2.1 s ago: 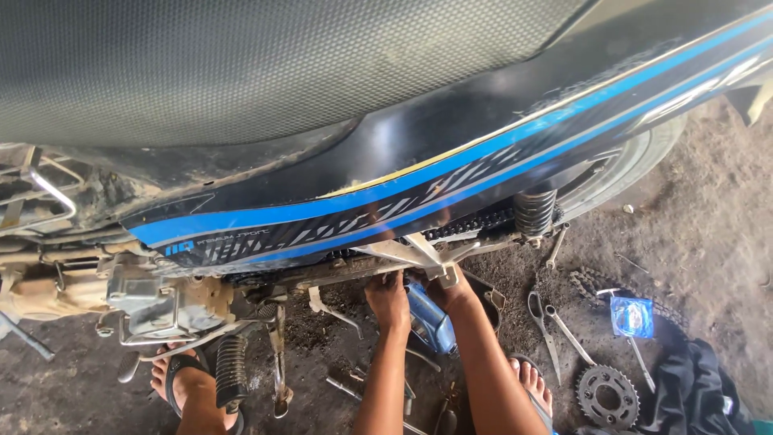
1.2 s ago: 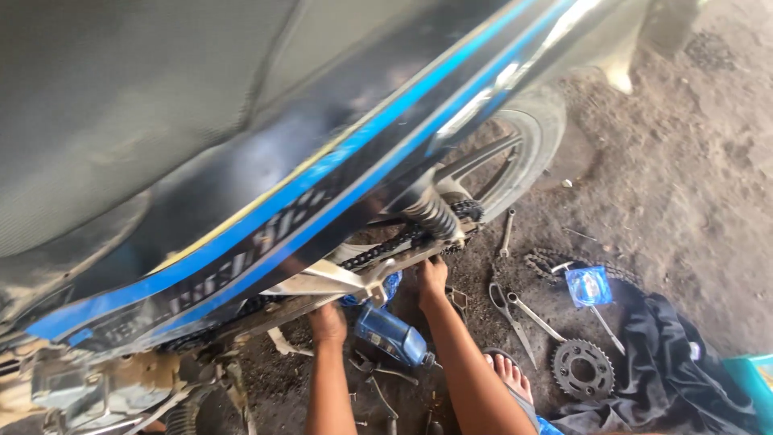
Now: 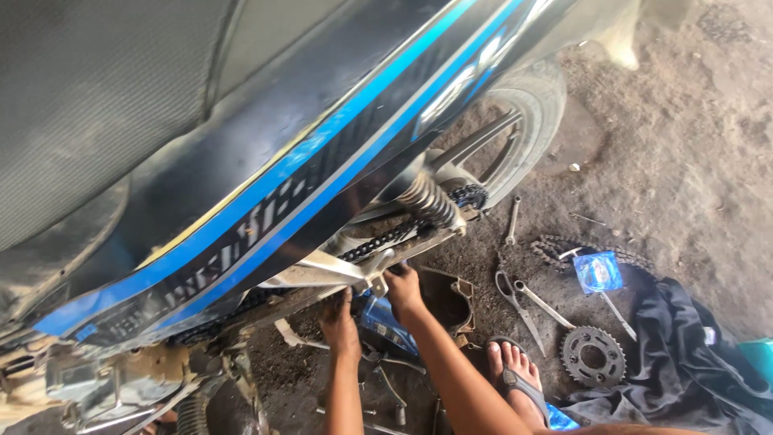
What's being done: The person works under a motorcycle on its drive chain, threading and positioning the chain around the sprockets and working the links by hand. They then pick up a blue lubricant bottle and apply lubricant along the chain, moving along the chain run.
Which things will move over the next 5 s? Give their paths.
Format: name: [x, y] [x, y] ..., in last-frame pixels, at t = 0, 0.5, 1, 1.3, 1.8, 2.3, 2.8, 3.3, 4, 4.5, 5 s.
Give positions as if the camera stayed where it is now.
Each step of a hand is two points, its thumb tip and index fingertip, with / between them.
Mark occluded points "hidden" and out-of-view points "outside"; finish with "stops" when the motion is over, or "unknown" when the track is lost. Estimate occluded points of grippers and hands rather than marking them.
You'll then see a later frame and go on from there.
black drive chain: [380, 243] [385, 236] [384, 239] [379, 241] [350, 247] [354, 245] [349, 246] [364, 242] [367, 226] [369, 228] [362, 234]
left hand: [346, 291]/[334, 283] [349, 288]/[347, 283] [349, 289]/[345, 282] [349, 289]/[344, 282] [337, 292]/[329, 284] [337, 283]/[331, 286] [329, 284]/[313, 288] [335, 285]/[322, 280] [333, 272]/[328, 271] [333, 274]/[312, 271] [331, 277]/[313, 274]
right hand: [380, 269]/[379, 262] [384, 261]/[375, 258] [383, 265]/[376, 261] [384, 266]/[375, 265] [405, 258]/[405, 269] [414, 258]/[426, 262] [450, 231]/[444, 237] [372, 262]/[370, 258] [355, 255]/[354, 249] stops

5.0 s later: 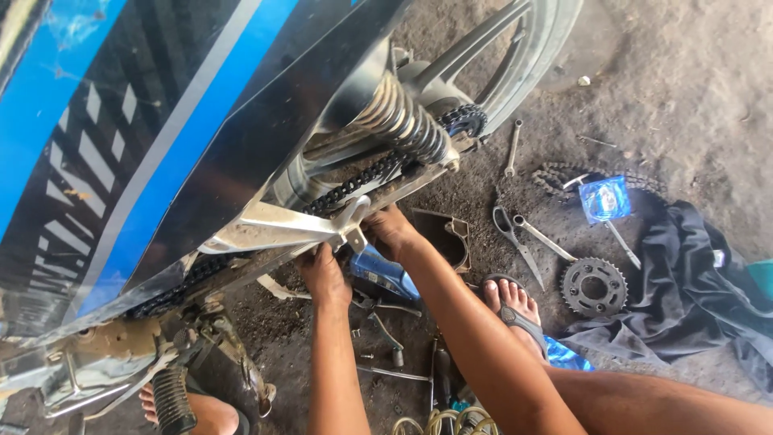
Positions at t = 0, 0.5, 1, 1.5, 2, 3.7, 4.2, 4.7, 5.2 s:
black drive chain: [356, 185] [355, 187] [360, 185] [352, 188] [374, 180] [360, 205] [356, 209] [353, 213] [350, 216]
left hand: [326, 235]/[307, 232] [325, 232]/[309, 235] [327, 234]/[313, 236] [328, 238]/[312, 235] [337, 238]/[324, 233] unknown
right hand: [350, 213]/[352, 206] [353, 212]/[354, 207] [353, 213]/[353, 208] [353, 217]/[350, 209] [365, 216]/[359, 210] [388, 256]/[392, 252] [606, 61]/[593, 72] outside/[548, 1] [458, 203]/[454, 212]

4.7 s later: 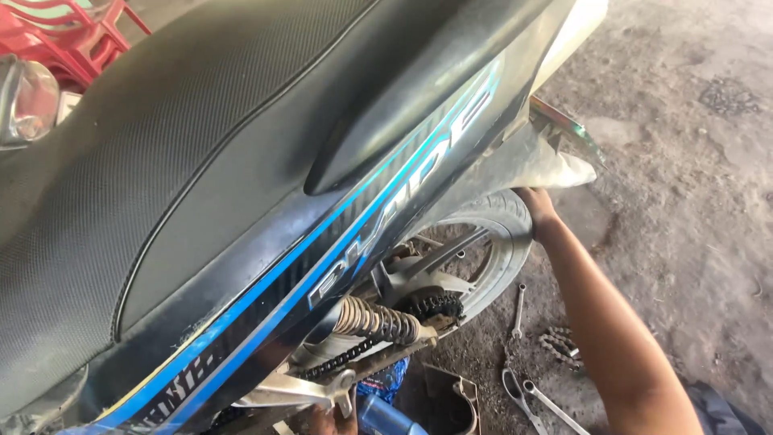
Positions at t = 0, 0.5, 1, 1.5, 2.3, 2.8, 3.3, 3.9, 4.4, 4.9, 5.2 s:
black drive chain: [356, 355] [354, 357] [371, 336] [384, 329] [376, 307] [367, 313] [361, 315] [365, 315] [366, 316] [369, 314] [373, 312]
right hand: [516, 184]/[507, 183] [451, 349]/[448, 359] [363, 373]/[358, 372] [353, 357]/[345, 364] [350, 363]/[348, 369] [344, 364]/[342, 369] [340, 365]/[338, 370] [341, 367]/[340, 372] [341, 367]/[340, 373] [352, 357]/[349, 365] [349, 359]/[343, 365]

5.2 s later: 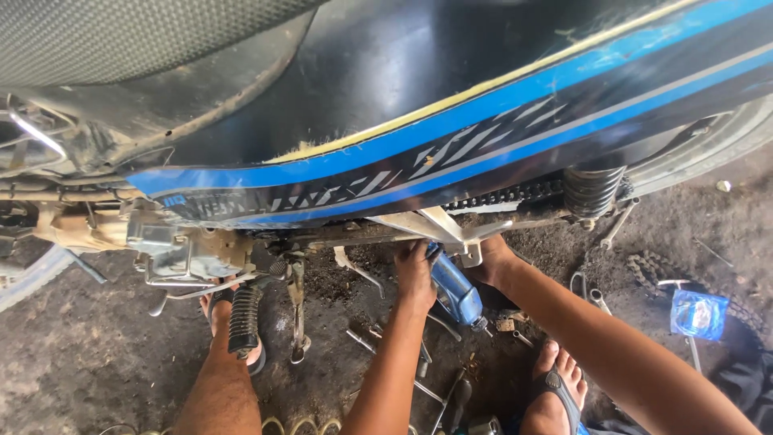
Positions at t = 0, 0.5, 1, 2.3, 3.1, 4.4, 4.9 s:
black drive chain: [505, 196] [507, 196] [508, 197] [502, 207] [686, 203] hidden hidden
left hand: [426, 237]/[423, 231] [421, 241]/[428, 245] [420, 243]/[424, 244] [430, 248]/[441, 251] [474, 287]/[497, 252] [354, 259]/[357, 254] [354, 259]/[359, 260]
right hand: [462, 230]/[443, 232] [462, 232]/[446, 234] [464, 229]/[447, 231] [544, 222]/[528, 220] outside unknown

